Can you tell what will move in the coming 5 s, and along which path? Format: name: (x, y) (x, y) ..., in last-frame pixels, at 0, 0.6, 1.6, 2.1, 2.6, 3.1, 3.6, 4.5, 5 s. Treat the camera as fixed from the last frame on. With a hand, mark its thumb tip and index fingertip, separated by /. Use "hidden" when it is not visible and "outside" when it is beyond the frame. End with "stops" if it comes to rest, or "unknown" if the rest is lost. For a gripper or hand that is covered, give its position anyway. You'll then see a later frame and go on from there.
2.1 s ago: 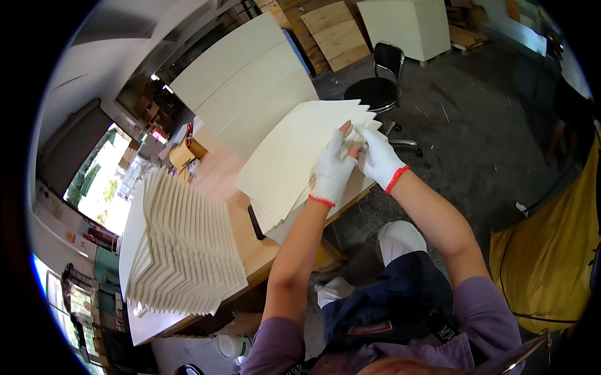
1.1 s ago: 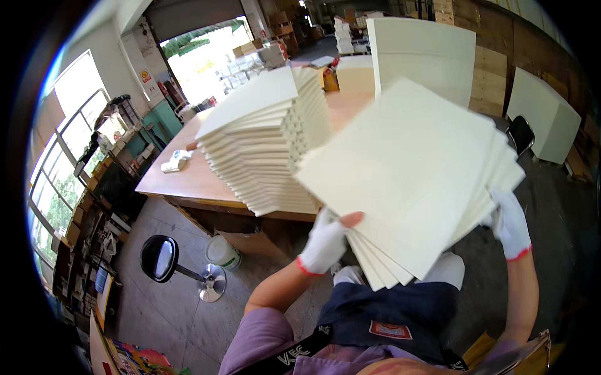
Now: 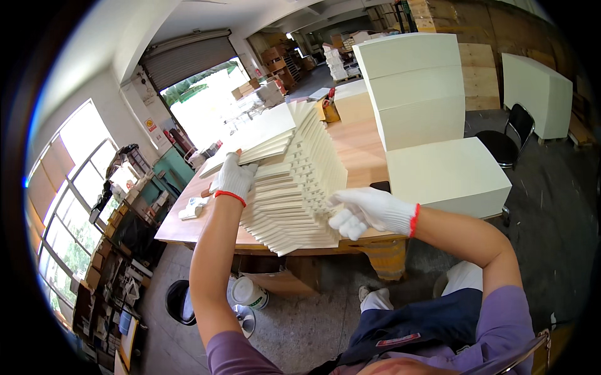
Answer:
left hand: (250, 160)/(237, 152) (398, 213)/(401, 189) (481, 181)/(483, 171) (484, 180)/(487, 171) (482, 174)/(487, 167) (484, 177)/(487, 169) (488, 186)/(484, 177) (484, 184)/(489, 172) (485, 181)/(488, 170)
right hand: (335, 193)/(331, 208) (516, 168)/(510, 173) (503, 161)/(499, 172) (502, 163)/(500, 171) (499, 165)/(498, 171) (501, 163)/(499, 172) (501, 164)/(500, 172) (495, 183)/(504, 190) (500, 168)/(496, 175)

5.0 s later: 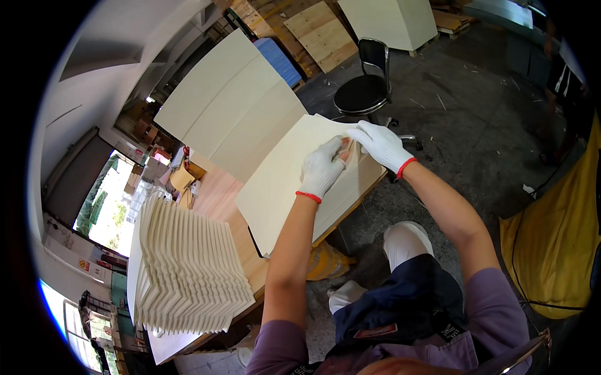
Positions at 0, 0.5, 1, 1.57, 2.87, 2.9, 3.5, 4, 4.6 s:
right hand: (352, 131)/(357, 137) (356, 128)/(360, 139) (356, 128)/(362, 137) (356, 129)/(363, 137) (364, 145)/(375, 145) (363, 147)/(374, 144) (356, 131)/(361, 138) stops

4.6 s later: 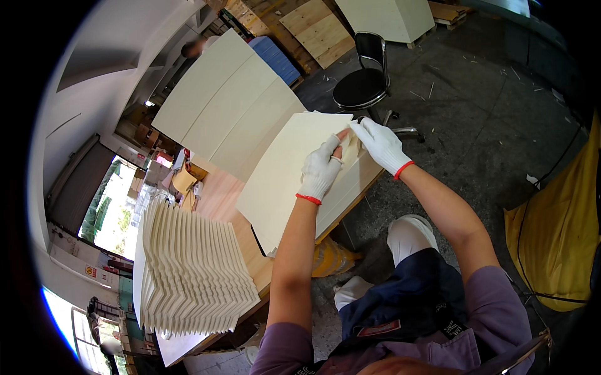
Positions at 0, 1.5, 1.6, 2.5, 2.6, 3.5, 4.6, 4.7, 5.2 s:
left hand: (344, 150)/(344, 140) (347, 159)/(347, 143) (347, 159)/(346, 146) (348, 154)/(344, 141) (346, 151)/(344, 139) (348, 153)/(348, 142) (352, 155)/(350, 141) (352, 155)/(351, 140) (339, 158)/(330, 137)
right hand: (356, 125)/(363, 133) (365, 140)/(378, 140) (363, 145)/(375, 139) (357, 126)/(360, 134) (357, 126)/(360, 134) (356, 127)/(365, 135) (358, 127)/(366, 135) (358, 127)/(367, 135) (338, 134)/(334, 135)

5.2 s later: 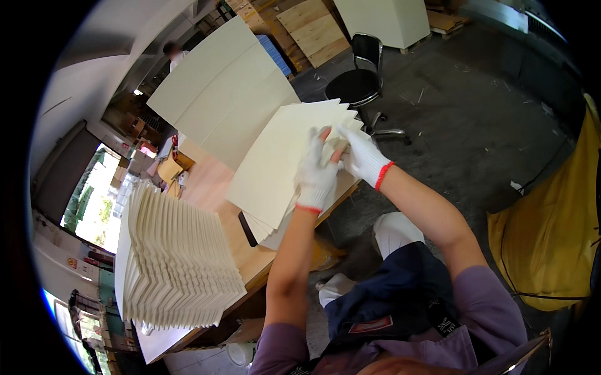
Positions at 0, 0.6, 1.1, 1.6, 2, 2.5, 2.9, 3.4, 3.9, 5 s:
fanned bunch of cream paper sheets: (286, 161) (300, 160) (312, 179) (312, 172) (307, 168) (287, 160) (238, 166) (70, 234) (128, 237) hidden
thin bundle of cream paper sheets: hidden (337, 235) (337, 235) (337, 235) (337, 235) (337, 235) (337, 235) (337, 235) (337, 235) (282, 189)
left hand: (337, 149)/(331, 127) (292, 238)/(306, 226) (273, 265)/(299, 263) (261, 217)/(273, 207) (245, 208)/(259, 203) (246, 189)/(250, 184) (221, 205)/(220, 193) (92, 279)/(88, 270) (128, 260)/(131, 252) (280, 224)/(249, 215)
right hand: (337, 126)/(332, 126) (339, 153)/(335, 152) (368, 161)/(364, 164) (353, 173)/(353, 182) (344, 177)/(344, 181) (325, 163)/(318, 182) (287, 193)/(283, 184) (86, 228)/(96, 224) (149, 199)/(165, 210) (362, 159)/(340, 144)

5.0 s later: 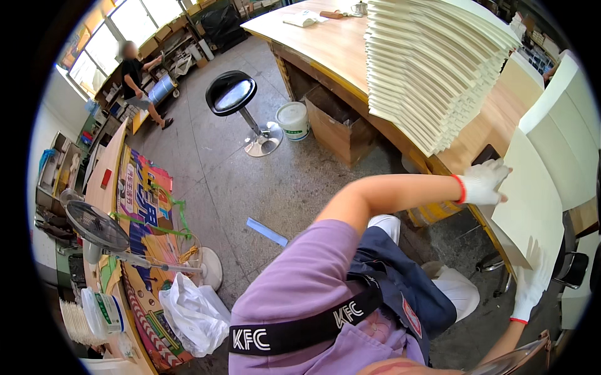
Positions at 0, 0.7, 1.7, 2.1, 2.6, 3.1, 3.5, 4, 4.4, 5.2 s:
thin bundle of cream paper sheets: (531, 202) (541, 184) (562, 182) (562, 175) (562, 178) (559, 181) (567, 183) (540, 215) (544, 220) (539, 221)
left hand: (503, 197)/(508, 163) (498, 157)/(500, 158) (520, 137)/(520, 126) (514, 152)/(510, 133) (515, 150)/(511, 134) (509, 155)/(501, 141) (510, 153)/(512, 129) (496, 182)/(501, 151) (483, 185)/(495, 157) (552, 198)/(547, 189)
right hand: (528, 266)/(544, 248) (537, 228)/(542, 220) (576, 240)/(577, 233) (562, 245)/(563, 240) (558, 251)/(561, 243) (555, 248)/(559, 241) (560, 250)/(558, 245) (548, 256)/(548, 258) (552, 259)/(557, 264) (535, 282)/(538, 287)

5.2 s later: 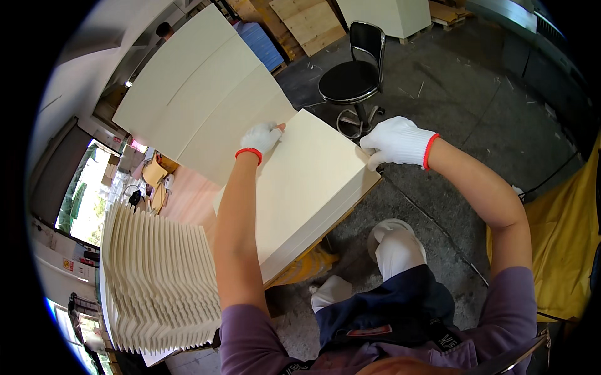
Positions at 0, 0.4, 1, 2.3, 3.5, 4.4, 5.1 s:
thin bundle of cream paper sheets: (293, 186) (289, 186) (283, 190) (282, 194) (283, 183) (272, 188) (272, 187)
left hand: (282, 128)/(276, 132) (262, 142)/(257, 144) (227, 175)/(225, 174) (253, 272)/(240, 248) (317, 163)/(313, 156) (331, 172)/(325, 155) (332, 173)/(326, 158)
right hand: (374, 169)/(384, 155) (383, 170)/(389, 151) (364, 176)/(356, 149) (376, 162)/(382, 148) (354, 156)/(374, 153) (341, 138)/(342, 135) (342, 128)/(348, 140)

